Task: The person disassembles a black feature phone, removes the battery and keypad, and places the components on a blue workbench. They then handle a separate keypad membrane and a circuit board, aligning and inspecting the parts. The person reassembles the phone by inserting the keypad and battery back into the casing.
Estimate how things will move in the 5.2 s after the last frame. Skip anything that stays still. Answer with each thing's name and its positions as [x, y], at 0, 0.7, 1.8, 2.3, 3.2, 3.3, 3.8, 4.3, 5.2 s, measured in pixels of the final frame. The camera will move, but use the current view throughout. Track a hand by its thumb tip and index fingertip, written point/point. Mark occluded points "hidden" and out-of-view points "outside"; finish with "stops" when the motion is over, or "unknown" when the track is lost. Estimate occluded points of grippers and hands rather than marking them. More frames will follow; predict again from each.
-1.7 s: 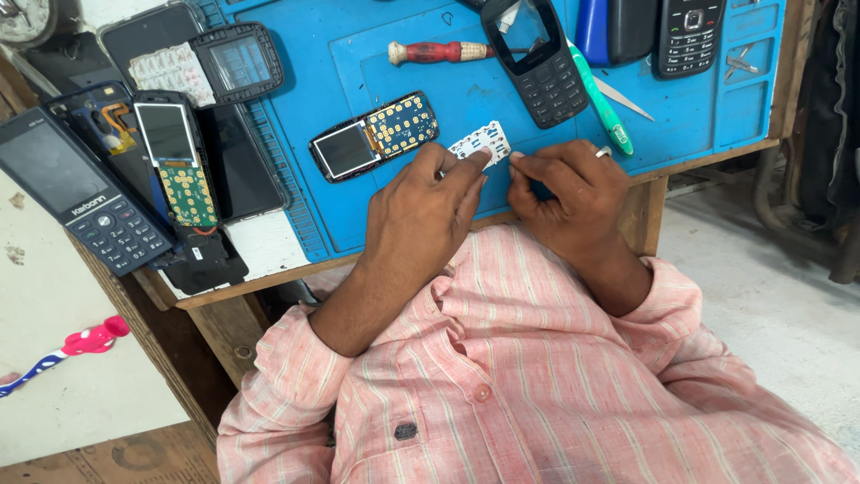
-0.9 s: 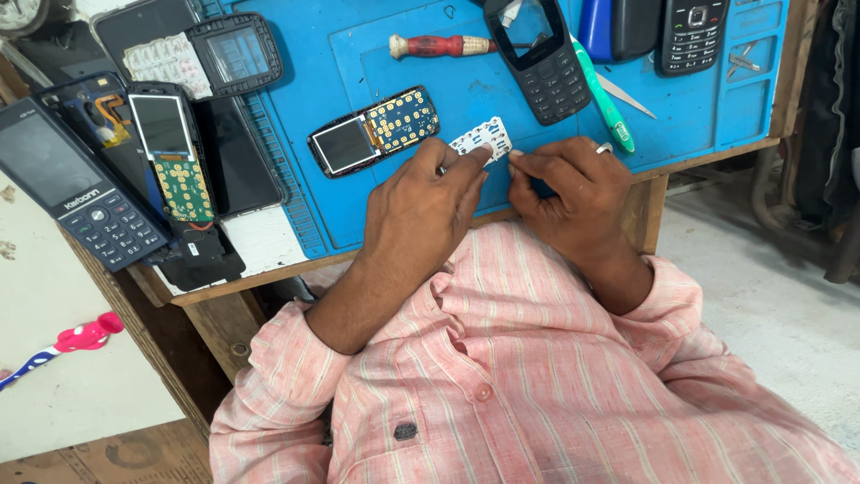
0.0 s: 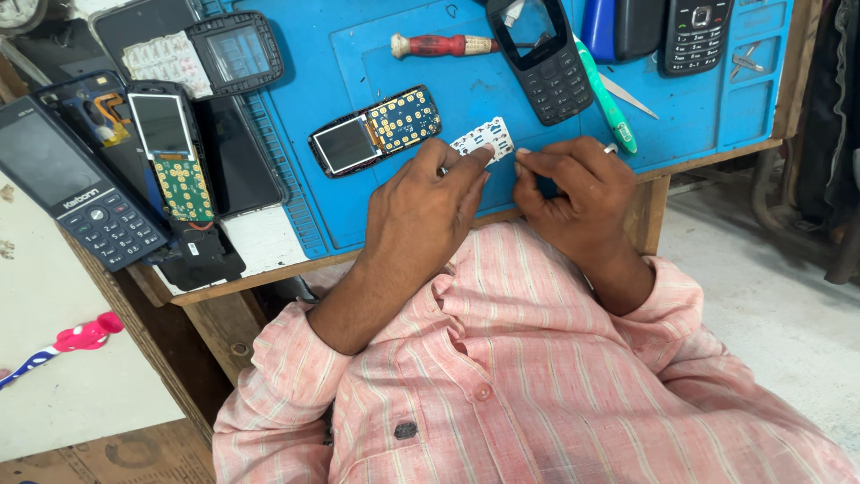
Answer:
left hand: [486, 181]/[491, 152] [484, 187]/[487, 157] [484, 186]/[486, 153] [488, 190]/[478, 138] [483, 181]/[479, 143] [482, 184]/[480, 144] [467, 197]/[476, 142] [467, 185]/[478, 144] [469, 182]/[478, 148]
right hand: [520, 163]/[525, 156] [520, 152]/[522, 139] [507, 142]/[510, 130] [511, 144]/[512, 128] [510, 176]/[514, 164] [511, 174]/[514, 162] [503, 184]/[509, 175] [491, 192]/[495, 181] [490, 189]/[494, 181]

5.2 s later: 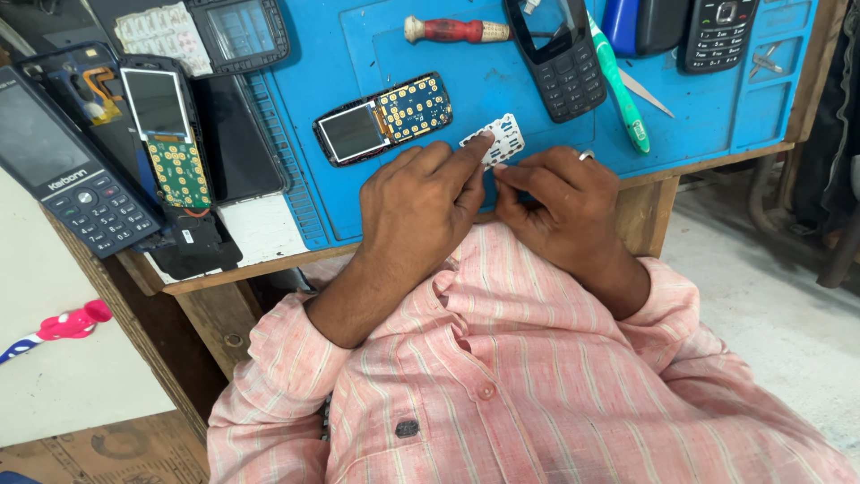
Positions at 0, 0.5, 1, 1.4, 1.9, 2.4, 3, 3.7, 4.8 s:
smaller worn white keypad dome membrane: hidden hidden [436, 199] [437, 176] stops
left hand: [477, 174]/[488, 139] [479, 176]/[488, 137] [465, 174]/[489, 141] [408, 180]/[415, 153] [348, 181]/[307, 145] [368, 169]/[327, 105] [362, 169]/[326, 109] [367, 174]/[332, 115] [455, 223]/[454, 181]
right hand: [497, 182]/[503, 174] [498, 183]/[502, 172] [499, 182]/[503, 173] [501, 177]/[509, 169] [516, 170]/[518, 154] [510, 164]/[510, 143] [511, 162]/[507, 148] [511, 166]/[507, 159] [527, 168]/[524, 159]

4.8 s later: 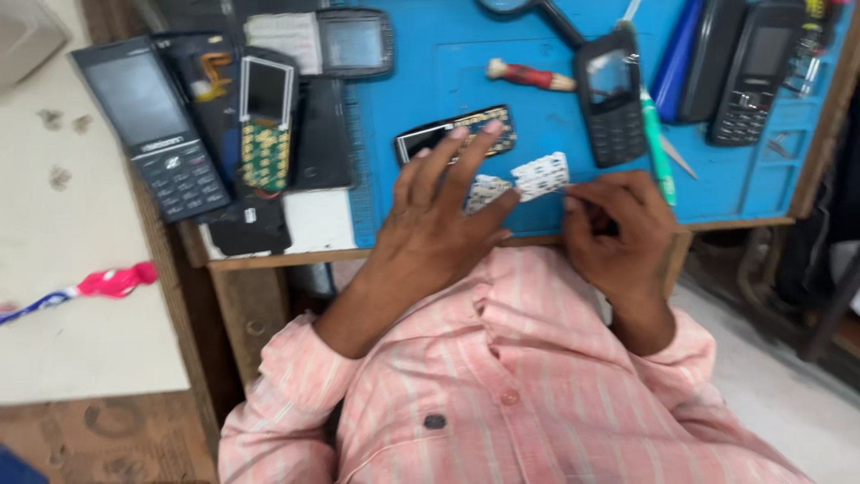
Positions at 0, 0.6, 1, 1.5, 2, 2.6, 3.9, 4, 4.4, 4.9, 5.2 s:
right hand: [575, 199]/[576, 190] [548, 210]/[550, 201] [543, 209]/[548, 199] [544, 208]/[546, 199] [544, 204]/[548, 194] [544, 208]/[546, 199] [544, 207]/[547, 196] [542, 209]/[545, 198] [546, 208]/[548, 199] [545, 207]/[548, 195] [552, 206]/[554, 195]

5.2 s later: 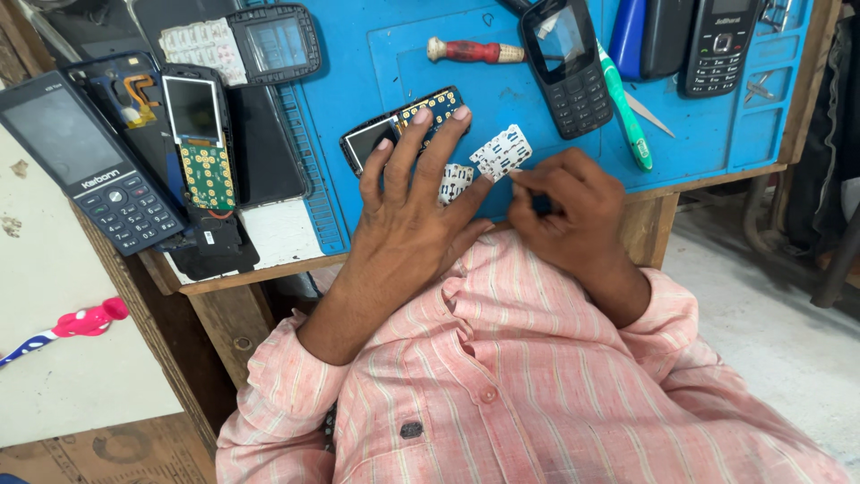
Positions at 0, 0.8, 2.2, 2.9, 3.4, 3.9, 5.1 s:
white keypad dome membrane: [501, 152] [501, 127] stops
left hand: [492, 229]/[488, 186] [509, 227]/[487, 167] [506, 223]/[483, 162] [501, 211]/[477, 154] [500, 208]/[474, 159] [502, 212]/[475, 162] [503, 224]/[477, 164]
right hand: [522, 186]/[522, 174] [522, 166]/[523, 153] [517, 155]/[519, 142] stops

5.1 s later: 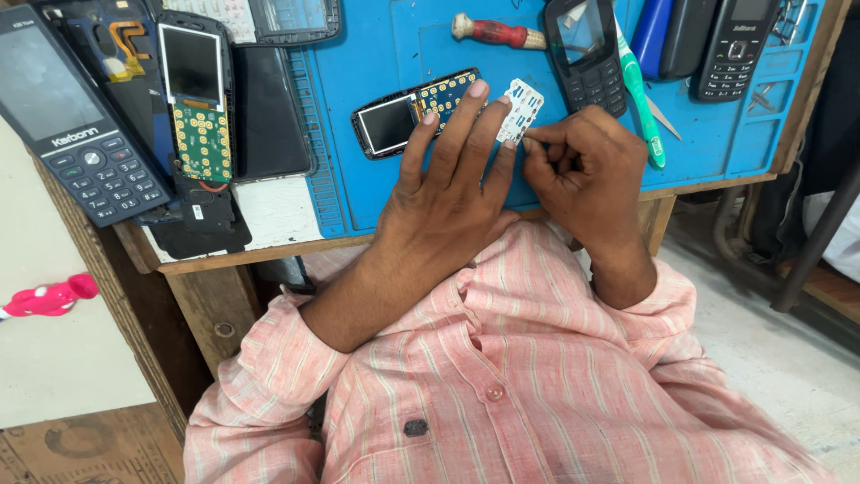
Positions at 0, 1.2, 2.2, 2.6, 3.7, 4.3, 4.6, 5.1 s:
right hand: [530, 141]/[536, 132] [529, 141]/[536, 133] [534, 142]/[538, 132] [530, 144]/[536, 133] [563, 127]/[566, 120] [534, 153]/[543, 144] [531, 155]/[541, 148] [532, 156]/[540, 151]

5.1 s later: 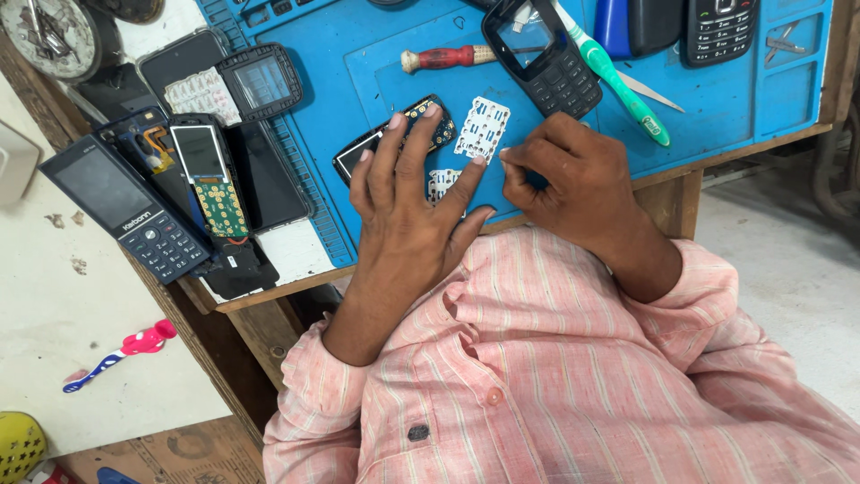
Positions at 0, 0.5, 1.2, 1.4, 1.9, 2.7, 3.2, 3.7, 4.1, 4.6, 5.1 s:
white keypad dome membrane: [482, 129] [481, 130] [477, 131] [477, 132] [478, 132] [482, 131] [483, 132] [482, 132] [484, 134] [509, 152] [506, 149]
left hand: [492, 216]/[480, 170] [485, 213]/[477, 163] [486, 220]/[476, 164] [485, 220]/[474, 165] [485, 221]/[475, 164] [493, 214]/[481, 161] [493, 213]/[483, 163] [492, 215]/[481, 163] [492, 219]/[484, 164] [459, 221]/[498, 186] [453, 220]/[494, 186]
right hand: [507, 163]/[510, 158] [505, 165]/[508, 158] [504, 163]/[506, 152] [504, 161]/[507, 151] [506, 161]/[508, 150] [506, 158]/[510, 147] [506, 158]/[510, 147] [507, 156]/[511, 146] [527, 151]/[532, 143] [554, 132]/[559, 128] [541, 151]/[544, 142]

